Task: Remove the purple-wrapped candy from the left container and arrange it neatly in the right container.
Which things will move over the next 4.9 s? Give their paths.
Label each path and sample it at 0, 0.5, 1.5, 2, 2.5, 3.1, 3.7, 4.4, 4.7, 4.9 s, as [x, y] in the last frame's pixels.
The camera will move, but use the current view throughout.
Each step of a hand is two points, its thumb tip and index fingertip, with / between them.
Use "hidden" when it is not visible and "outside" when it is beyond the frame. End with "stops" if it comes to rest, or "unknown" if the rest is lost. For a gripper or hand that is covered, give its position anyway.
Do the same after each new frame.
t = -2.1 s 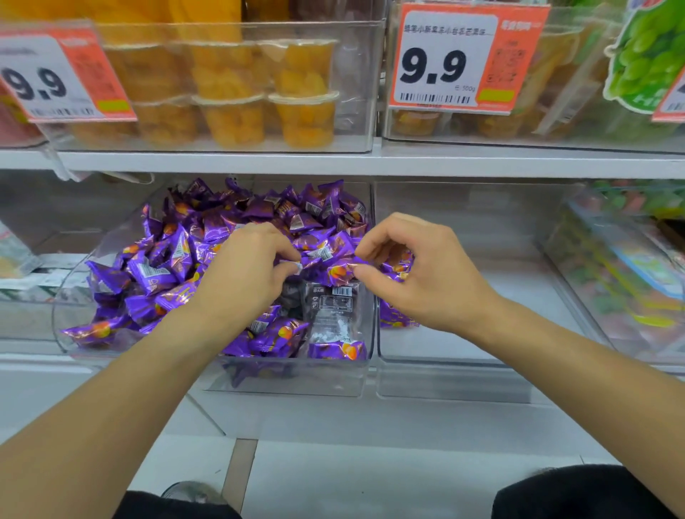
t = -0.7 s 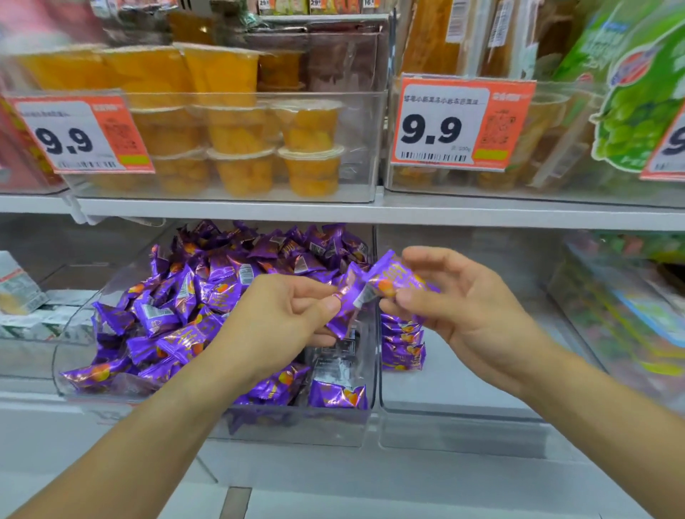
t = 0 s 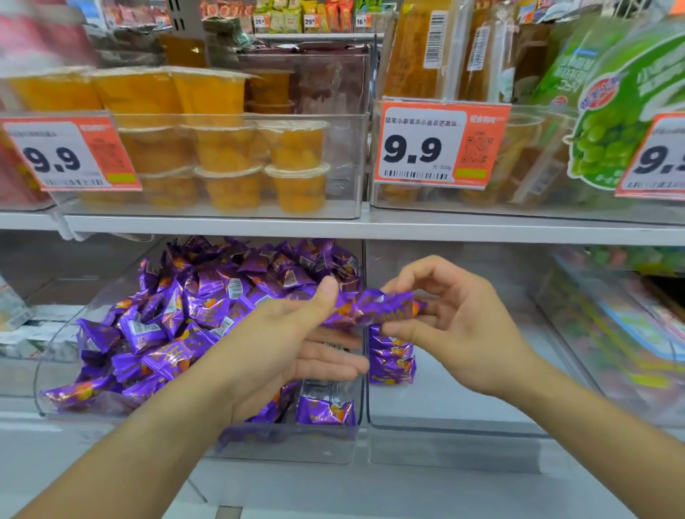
purple-wrapped candy: [342, 310] [332, 307] [367, 327] [396, 319] [431, 414] [412, 344] [324, 316] [330, 322] stops
purple-wrapped candy: [387, 306] [396, 319] [379, 340] [403, 329] [442, 408] [430, 343] [336, 319] hidden hidden hidden
purple-wrapped candy: hidden hidden hidden hidden [393, 364] [393, 364] [393, 364] [382, 335] stops
left hand: [344, 291]/[362, 322] [336, 317]/[336, 302] [359, 296]/[377, 311] [380, 328]/[368, 305] [376, 387]/[363, 354] [390, 351]/[367, 312] [334, 313]/[330, 307] [339, 318]/[335, 316] stops
right hand: [382, 332]/[395, 293] [407, 349]/[393, 282] [381, 335]/[385, 282] [393, 358]/[398, 317] [444, 444]/[427, 408] [416, 380]/[415, 328] [423, 344]/[420, 323] [391, 329]/[390, 315] [393, 327]/[392, 318] [394, 322]/[401, 315]

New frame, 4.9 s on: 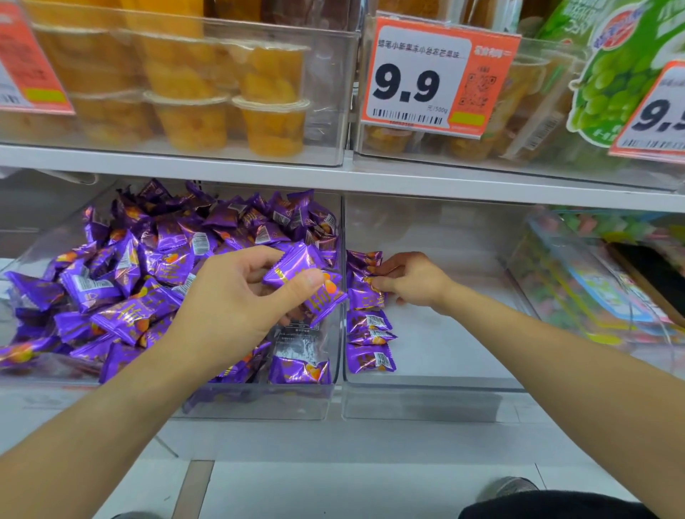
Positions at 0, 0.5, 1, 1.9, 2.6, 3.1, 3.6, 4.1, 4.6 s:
purple-wrapped candy: [369, 326] [369, 326] [369, 326] [369, 326] [369, 326] [369, 335] [370, 326] [366, 332] [373, 341]
purple-wrapped candy: [364, 294] [365, 292] [362, 297] [366, 313] [367, 309] [364, 307] [364, 307] [364, 307] [361, 312]
right hand: [371, 284]/[378, 277] [365, 307]/[380, 272] [391, 333]/[374, 314] [386, 307]/[390, 305] [387, 313]/[394, 302] [389, 346]/[383, 337] [393, 304]/[395, 309] [373, 333]/[392, 313] [366, 306]/[385, 300]

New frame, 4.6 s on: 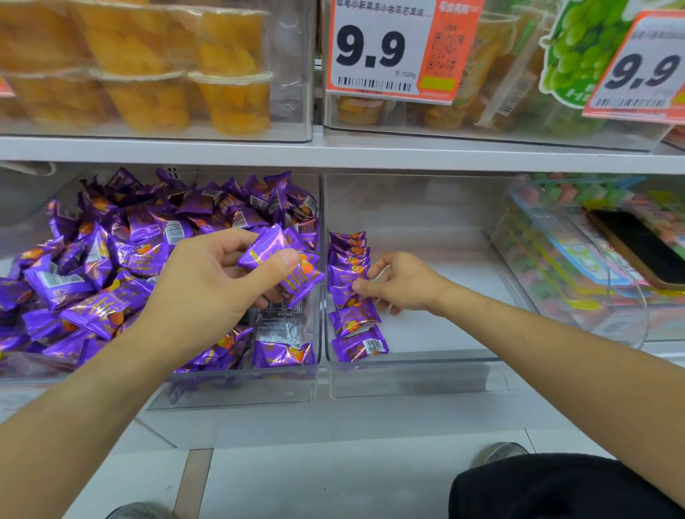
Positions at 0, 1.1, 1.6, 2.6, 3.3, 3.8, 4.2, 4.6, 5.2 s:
purple-wrapped candy: [281, 264] [276, 262] [278, 263] [272, 261] stops
purple-wrapped candy: [361, 346] [361, 346] [361, 346] [361, 346] [361, 346] [361, 346] [361, 346] [353, 351] [353, 332]
purple-wrapped candy: [354, 318] [354, 318] [354, 318] [362, 316] [351, 301] [352, 303] [350, 305] stops
left hand: [293, 256]/[291, 254] [286, 254]/[286, 253] [287, 255]/[287, 253] [282, 251]/[283, 250] [280, 255]/[280, 250] [280, 254]/[282, 252] [279, 254]/[278, 252] stops
right hand: [351, 287]/[370, 281] [351, 301]/[359, 284] [350, 302]/[352, 281] [366, 333]/[361, 304] [355, 311]/[350, 292] [356, 308]/[356, 291] [356, 304]/[360, 290] [366, 358]/[349, 339] [358, 340]/[354, 318]

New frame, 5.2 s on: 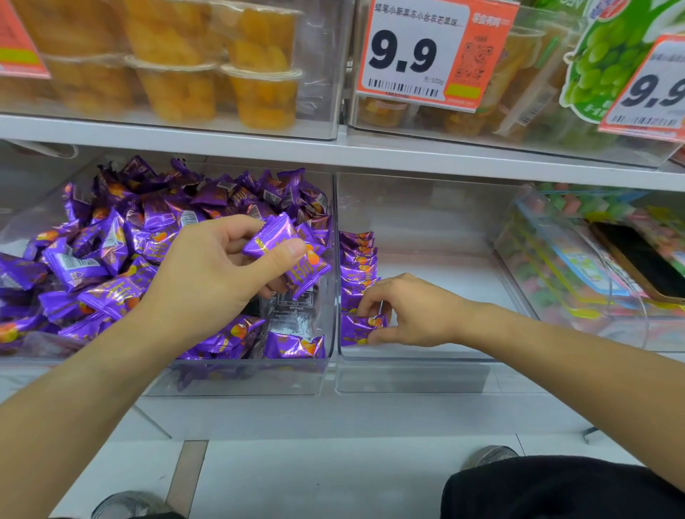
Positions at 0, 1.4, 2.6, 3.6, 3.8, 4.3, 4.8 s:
purple-wrapped candy: [288, 254] [289, 253] [290, 251] [403, 273] [388, 316] [361, 338] [362, 339]
purple-wrapped candy: hidden hidden hidden [424, 262] [405, 304] [365, 323] [362, 321]
purple-wrapped candy: [362, 329] [361, 308] [362, 309] [362, 302] stops
left hand: [298, 246]/[296, 246] [299, 245]/[298, 241] [301, 243]/[300, 242] [369, 301]/[346, 257] [344, 306]/[340, 270] [334, 285]/[336, 273] [334, 281]/[335, 272]
right hand: [365, 337]/[361, 315] [362, 320]/[365, 296] [359, 321]/[365, 286] [395, 301]/[396, 257] [386, 337]/[389, 290] [366, 356]/[366, 314] [369, 351]/[366, 328]

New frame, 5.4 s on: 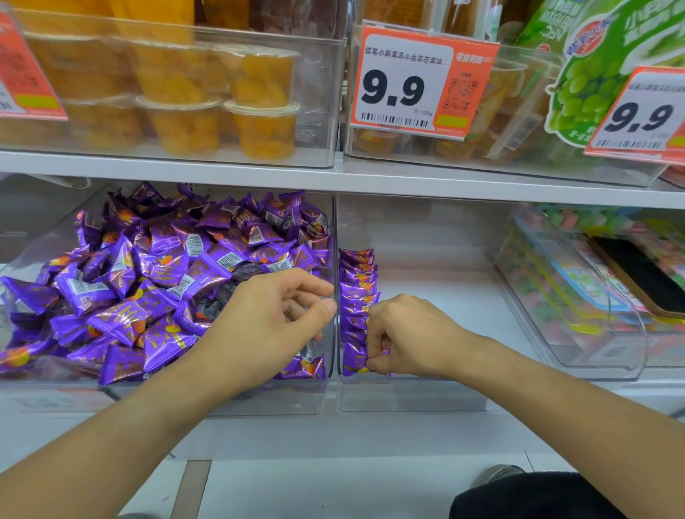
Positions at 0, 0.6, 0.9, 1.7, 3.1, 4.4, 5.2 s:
purple-wrapped candy: [359, 358] [362, 361] [361, 349] [374, 355] [363, 355] stops
purple-wrapped candy: hidden hidden hidden hidden hidden [261, 243] [316, 273]
purple-wrapped candy: hidden hidden hidden hidden hidden [288, 266] [360, 261]
left hand: [329, 303]/[334, 296] [329, 303]/[333, 297] [329, 301]/[334, 297] [330, 302]/[334, 297] [330, 301]/[334, 299] [254, 244]/[262, 232] [302, 249]/[310, 257]
right hand: [372, 361]/[376, 358] [375, 361]/[372, 356] [368, 360]/[363, 333] [382, 364]/[368, 345] [377, 356]/[379, 294] [300, 277]/[295, 235] [355, 289]/[365, 256]

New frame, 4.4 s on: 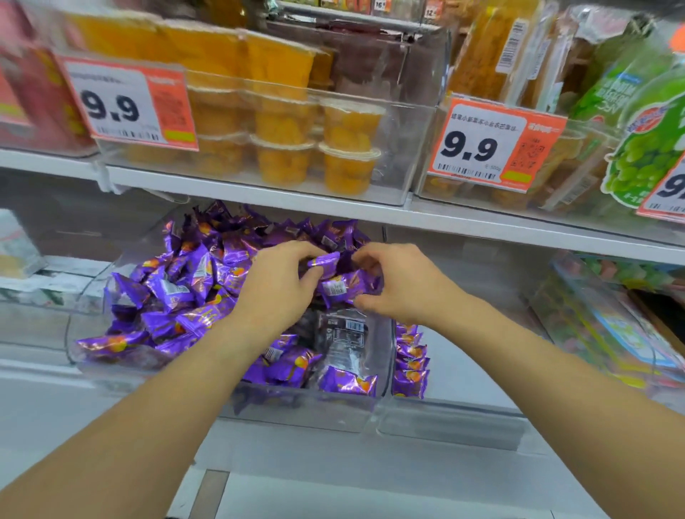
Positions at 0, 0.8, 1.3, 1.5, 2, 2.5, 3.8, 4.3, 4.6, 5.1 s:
purple-wrapped candy: [323, 264] [388, 297] [403, 309] [404, 303] [412, 321] [438, 338] [417, 398] [417, 406] [414, 388] [412, 380]
purple-wrapped candy: [345, 288] [427, 291] [436, 298] [433, 295] [433, 330] [437, 342] [422, 417] [419, 417] [418, 412] [408, 404]
left hand: [318, 265]/[325, 255] [375, 275]/[380, 283] [387, 280]/[400, 291] [384, 279]/[400, 289] [404, 281]/[405, 318] [416, 302]/[432, 321] [395, 344]/[386, 327] stops
right hand: [357, 299]/[353, 260] [421, 315]/[432, 286] [446, 308]/[451, 285] [451, 310]/[445, 297] [439, 330]/[428, 291] [446, 327]/[457, 296] [459, 402]/[439, 390] [443, 404]/[441, 389] [443, 408]/[443, 399] [417, 399]/[436, 388]

